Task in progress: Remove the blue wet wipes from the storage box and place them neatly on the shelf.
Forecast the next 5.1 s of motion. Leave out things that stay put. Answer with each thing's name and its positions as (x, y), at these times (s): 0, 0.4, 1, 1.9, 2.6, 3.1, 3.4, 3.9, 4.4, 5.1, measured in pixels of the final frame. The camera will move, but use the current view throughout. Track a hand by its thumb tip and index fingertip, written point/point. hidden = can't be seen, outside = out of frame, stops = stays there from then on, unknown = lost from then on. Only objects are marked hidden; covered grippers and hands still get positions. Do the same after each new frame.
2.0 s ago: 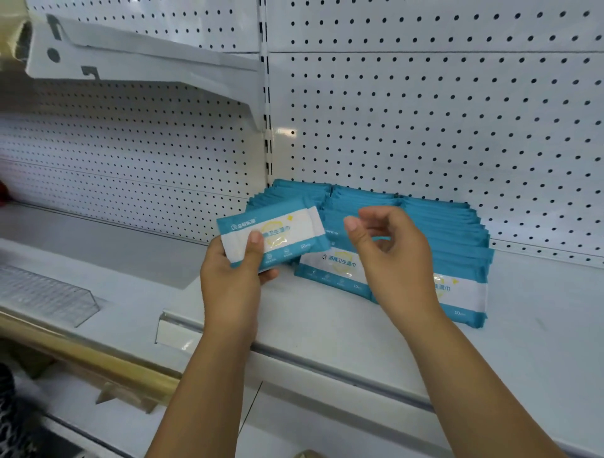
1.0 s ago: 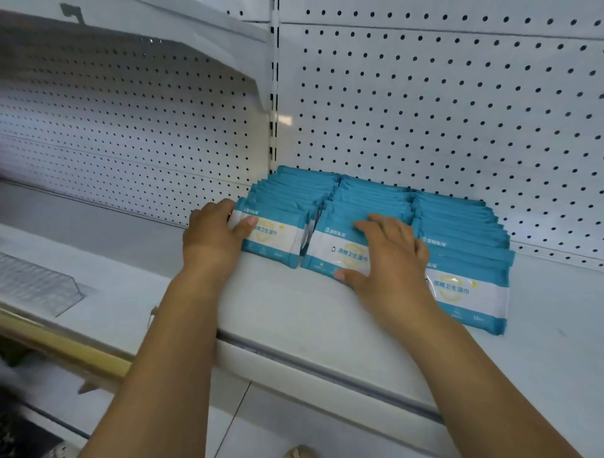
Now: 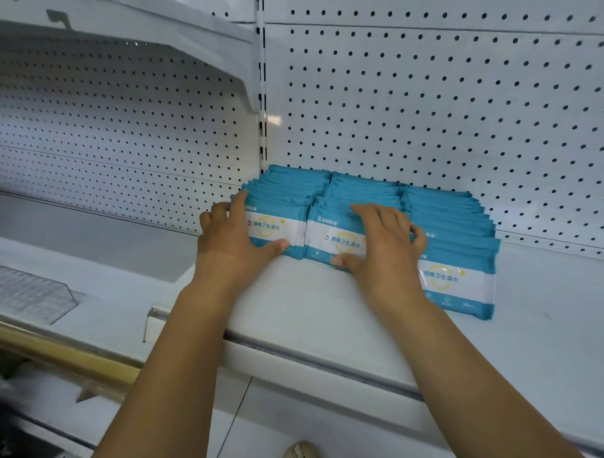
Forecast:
teal wet wipes pack: (274, 229) (259, 226) stops
left hand: (286, 240)/(242, 188) (336, 259)/(298, 200) (422, 276)/(393, 214) outside outside outside outside unknown
right hand: (333, 256)/(353, 203) (390, 276)/(409, 209) (426, 273)/(450, 216) outside unknown

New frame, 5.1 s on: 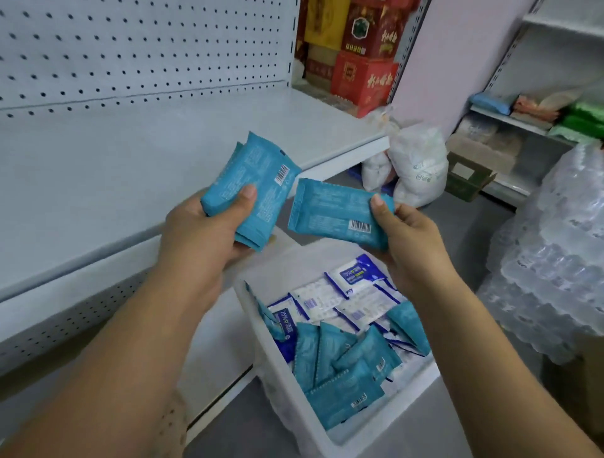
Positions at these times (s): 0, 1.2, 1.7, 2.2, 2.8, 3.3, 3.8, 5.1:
teal wet wipes pack: (255, 187) outside hidden hidden hidden hidden hidden hidden
teal wet wipes pack: (232, 165) outside outside outside hidden hidden outside hidden
left hand: (253, 190)/(251, 184) outside outside unknown
right hand: (373, 199)/(366, 204) outside outside outside outside outside unknown

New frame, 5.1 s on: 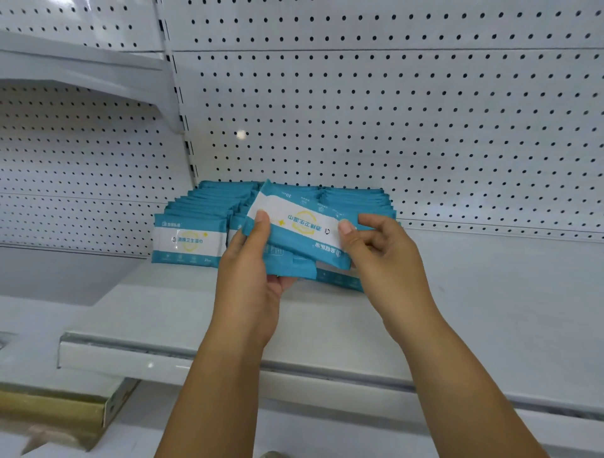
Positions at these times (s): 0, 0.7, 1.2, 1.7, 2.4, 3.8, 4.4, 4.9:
teal wet wipes pack: (300, 225) (320, 251) (323, 255) (306, 252) (261, 249) stops
teal wet wipes pack: (288, 264) (267, 237) (277, 226) (193, 242) (170, 247) (235, 242) (257, 237) (224, 248)
left hand: (265, 213)/(273, 209) (289, 220)/(295, 226) (300, 239)/(282, 223) (196, 233)/(186, 234) (177, 239)/(170, 234) (226, 225)/(237, 213) (235, 229)/(240, 225) (216, 239)/(216, 226)
right hand: (345, 222)/(356, 216) (339, 232)/(337, 231) (339, 232)/(363, 216) (308, 252)/(331, 230) (263, 256)/(284, 223) (269, 225)/(272, 222) (283, 241)/(292, 228) (251, 241)/(265, 237)

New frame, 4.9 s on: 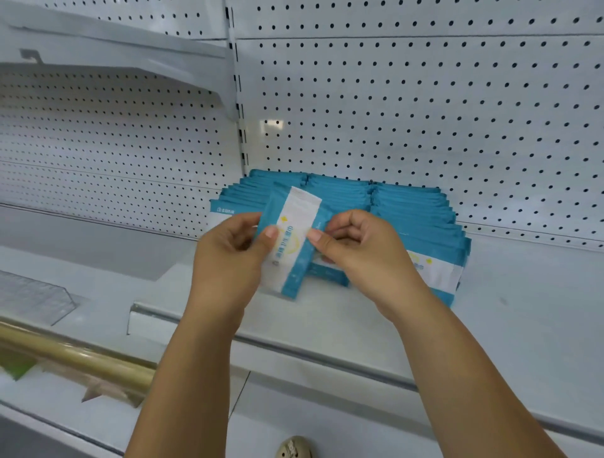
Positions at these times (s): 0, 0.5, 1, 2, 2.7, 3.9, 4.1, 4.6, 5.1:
teal wet wipes pack: (289, 240) (246, 239) (250, 231) (245, 233) stops
left hand: (274, 229)/(276, 216) (245, 225)/(254, 215) (250, 240)/(253, 207) (526, 244)/(514, 198) outside outside outside outside outside
right hand: (309, 234)/(322, 230) (302, 255)/(316, 211) (309, 254)/(318, 208) outside unknown

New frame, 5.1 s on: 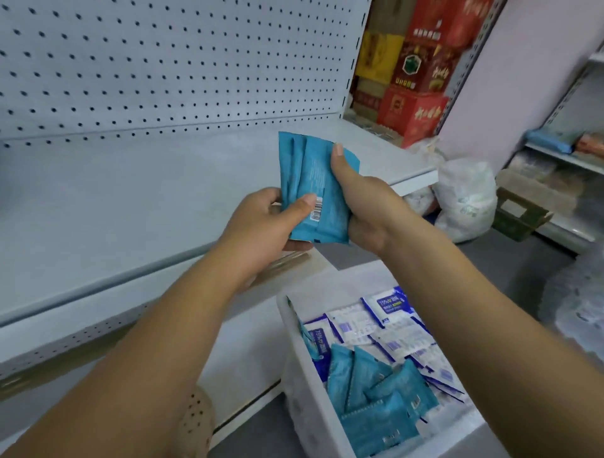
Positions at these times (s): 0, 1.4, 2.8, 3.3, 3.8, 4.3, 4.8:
teal wet wipes pack: (323, 191) hidden outside outside hidden hidden hidden
teal wet wipes pack: (298, 184) outside outside outside outside outside outside
teal wet wipes pack: (286, 179) outside outside outside outside outside hidden
left hand: (312, 197)/(309, 201) outside outside outside outside outside outside
right hand: (331, 146)/(315, 182) outside outside outside outside outside outside

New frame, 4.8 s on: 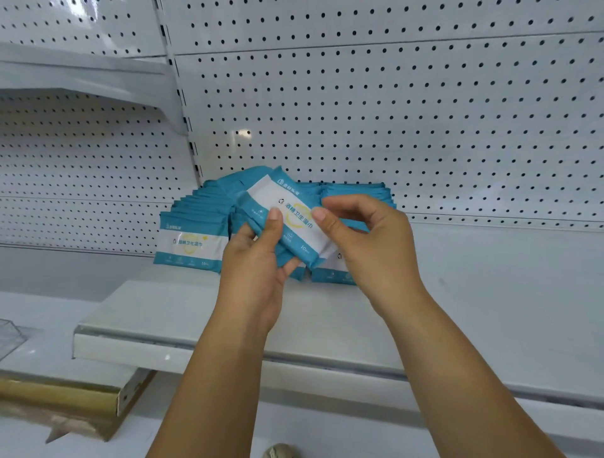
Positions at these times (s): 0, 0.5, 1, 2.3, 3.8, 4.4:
teal wet wipes pack: (289, 216) (289, 207) (259, 258) (263, 255) stops
teal wet wipes pack: (238, 191) (216, 221) (162, 250) (260, 196) (212, 242) (180, 248)
left hand: (278, 213)/(284, 207) (231, 218)/(228, 212) (172, 239)/(170, 237) (235, 213)/(244, 219) (161, 226)/(181, 234) (129, 252)/(114, 248)
right hand: (317, 212)/(324, 201) (307, 222)/(318, 201) (274, 255)/(273, 231) (282, 211)/(286, 210) (232, 247)/(239, 225) (189, 244)/(198, 226)

